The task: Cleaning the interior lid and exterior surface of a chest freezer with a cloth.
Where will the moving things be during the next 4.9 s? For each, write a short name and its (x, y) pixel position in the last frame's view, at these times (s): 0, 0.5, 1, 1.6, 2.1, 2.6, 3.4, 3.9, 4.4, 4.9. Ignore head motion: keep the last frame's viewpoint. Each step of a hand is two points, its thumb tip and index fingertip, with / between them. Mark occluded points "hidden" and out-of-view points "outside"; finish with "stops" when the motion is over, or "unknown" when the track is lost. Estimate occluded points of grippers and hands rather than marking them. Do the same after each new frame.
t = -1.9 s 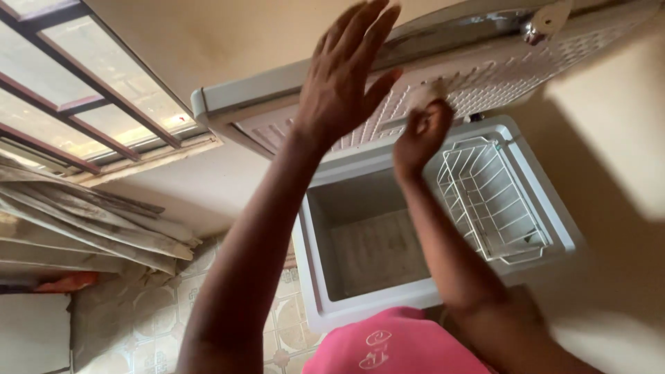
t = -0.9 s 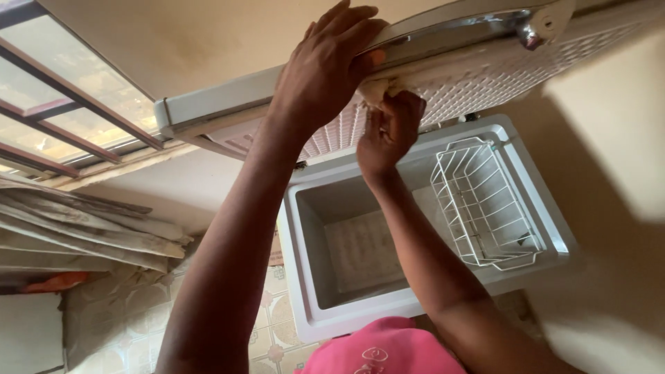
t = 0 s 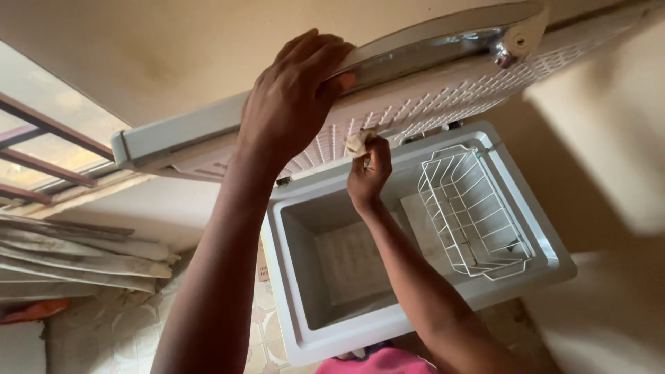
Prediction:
small beige cloth: (359, 143) (359, 150) (376, 133) (379, 135) (395, 120) (375, 125) (369, 131) (346, 145) (303, 158) (312, 144)
left hand: (349, 79)/(346, 47) (345, 79)/(346, 47) (347, 75)/(346, 42) (328, 153)/(354, 123) (343, 163)/(348, 119) (329, 149)/(349, 118) (322, 153)/(345, 119) (328, 154)/(345, 120) (277, 159)/(294, 129) (278, 155)/(296, 130)
right hand: (364, 147)/(364, 142) (362, 157)/(361, 155) (373, 136)/(379, 130) (376, 140)/(380, 138) (388, 132)/(390, 118) (376, 136)/(378, 122) (364, 138)/(357, 142) (341, 148)/(339, 147) (310, 154)/(305, 157) (316, 151)/(306, 144)

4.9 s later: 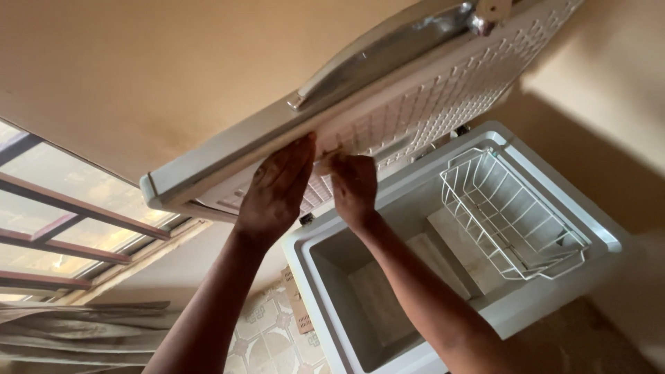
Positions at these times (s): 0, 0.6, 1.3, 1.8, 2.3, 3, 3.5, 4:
small beige cloth: (328, 162) (322, 168) (336, 161) (387, 134) (465, 93) (483, 78) (471, 87) (412, 114)
chest freezer lid with chrome handle: (381, 118) (379, 117) (367, 130) (383, 131) (408, 122) (409, 125) (411, 127) (402, 127)
left hand: (298, 175)/(312, 146) (303, 177)/(316, 149) (299, 177)/(312, 148) (308, 177)/(320, 146) (318, 184)/(333, 144) (313, 186)/(332, 148) stops
right hand: (333, 168)/(322, 163) (315, 177)/(318, 184) (333, 158)/(330, 165) (397, 132)/(384, 127) (475, 99)/(476, 94) (481, 85)/(476, 73) (480, 87)/(472, 81) (393, 140)/(390, 131)

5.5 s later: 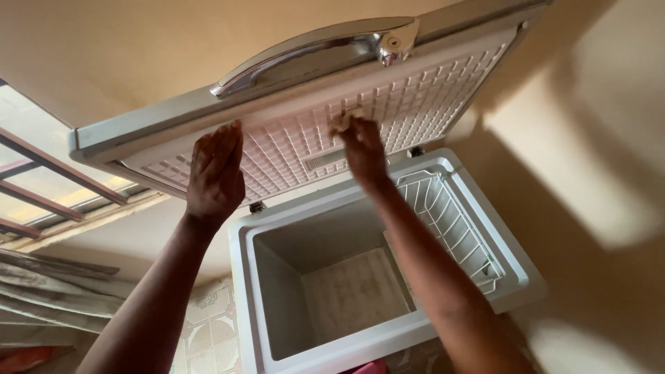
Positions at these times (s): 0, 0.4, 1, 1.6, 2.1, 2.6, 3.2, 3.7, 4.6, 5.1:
small beige cloth: (347, 121) (455, 87) (440, 105) (431, 110) (412, 120) (421, 119) (429, 111) (392, 118) (400, 94) (401, 94)
left hand: (227, 164)/(242, 129) (229, 168)/(238, 131) (229, 169)/(241, 134) (229, 167)/(240, 135) (229, 170)/(240, 137) (235, 169)/(244, 140) (300, 179)/(316, 143) (303, 166)/(313, 139) stops
right hand: (340, 133)/(334, 125) (442, 97)/(445, 91) (428, 113)/(447, 99) (424, 115)/(442, 103) (416, 119)/(421, 125) (428, 121)/(429, 125) (429, 111)/(433, 113) (391, 121)/(392, 116) (392, 99)/(394, 90) (404, 97)/(410, 94)

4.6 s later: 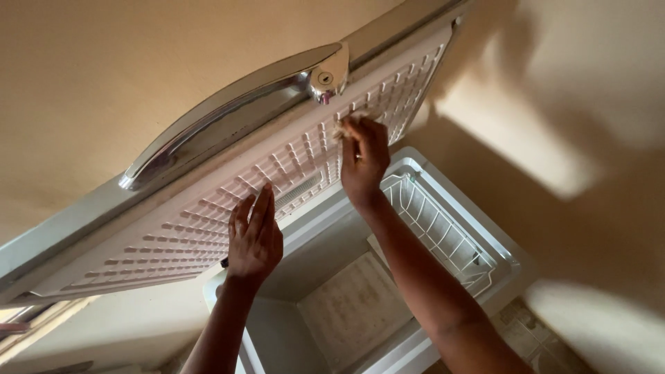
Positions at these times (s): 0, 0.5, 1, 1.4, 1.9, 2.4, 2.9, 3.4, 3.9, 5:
small beige cloth: (353, 123) (354, 120) (352, 137) (350, 126) (363, 122) (329, 139) (351, 123) (405, 103) (364, 121) (375, 108)
chest freezer lid with chrome handle: (267, 171) (271, 169) (273, 169) (276, 169) (273, 169) (275, 168) (272, 166) (284, 169) (285, 167) (289, 161)
left hand: (271, 225)/(269, 192) (272, 222)/(273, 189) (272, 225)/(272, 190) (274, 224)/(274, 189) (273, 224)/(271, 190) (270, 224)/(274, 191) (273, 221)/(273, 189) (310, 199)/(320, 161) (306, 201)/(314, 167) (336, 175)/(350, 142)
right hand: (346, 128)/(347, 122) (358, 121)/(364, 119) (357, 143)/(361, 139) (349, 138)/(349, 134) (356, 128)/(350, 115) (321, 147)/(321, 140) (358, 129)/(359, 126) (405, 107)/(408, 96) (364, 130)/(362, 122) (379, 125)/(377, 111)

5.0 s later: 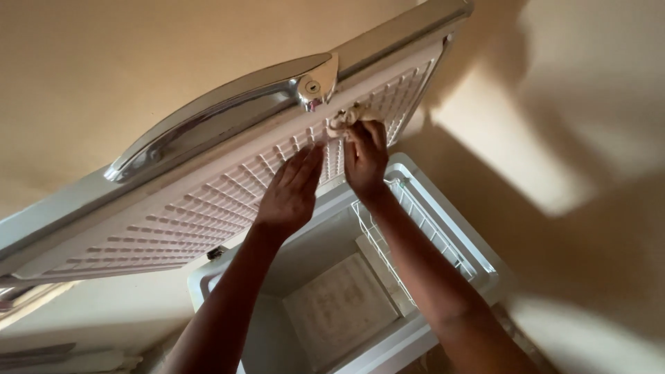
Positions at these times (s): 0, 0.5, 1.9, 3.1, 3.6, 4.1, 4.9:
small beige cloth: (347, 118) (383, 95) (407, 97) (398, 117) (398, 122) (392, 122) (364, 146)
left hand: (307, 182)/(321, 150) (350, 151)/(364, 118) (347, 157)/(362, 118) (335, 165)/(350, 131) (320, 173)/(332, 139) (318, 177)/(331, 142) (302, 189)/(314, 149)
right hand: (351, 135)/(348, 121) (391, 107)/(394, 91) (407, 105)/(411, 96) (399, 129)/(400, 117) (391, 129)/(406, 115) (389, 132)/(390, 122) (361, 153)/(361, 151)

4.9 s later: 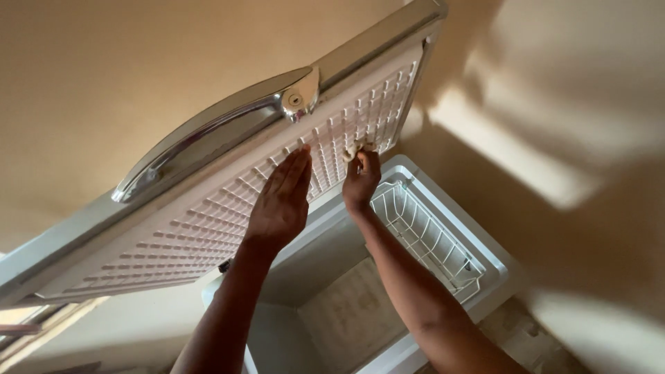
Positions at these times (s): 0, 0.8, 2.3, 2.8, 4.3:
small beige cloth: (359, 150) (346, 147) (329, 171) (321, 177) (300, 175)
left hand: (299, 196)/(308, 156) (293, 199)/(301, 165) (281, 208)/(290, 168) (279, 209)/(287, 176) (248, 237)/(257, 200)
right hand: (356, 157)/(356, 155) (341, 157)/(342, 158) (324, 178)/(323, 172) (317, 184)/(317, 181) (298, 180)/(297, 172)

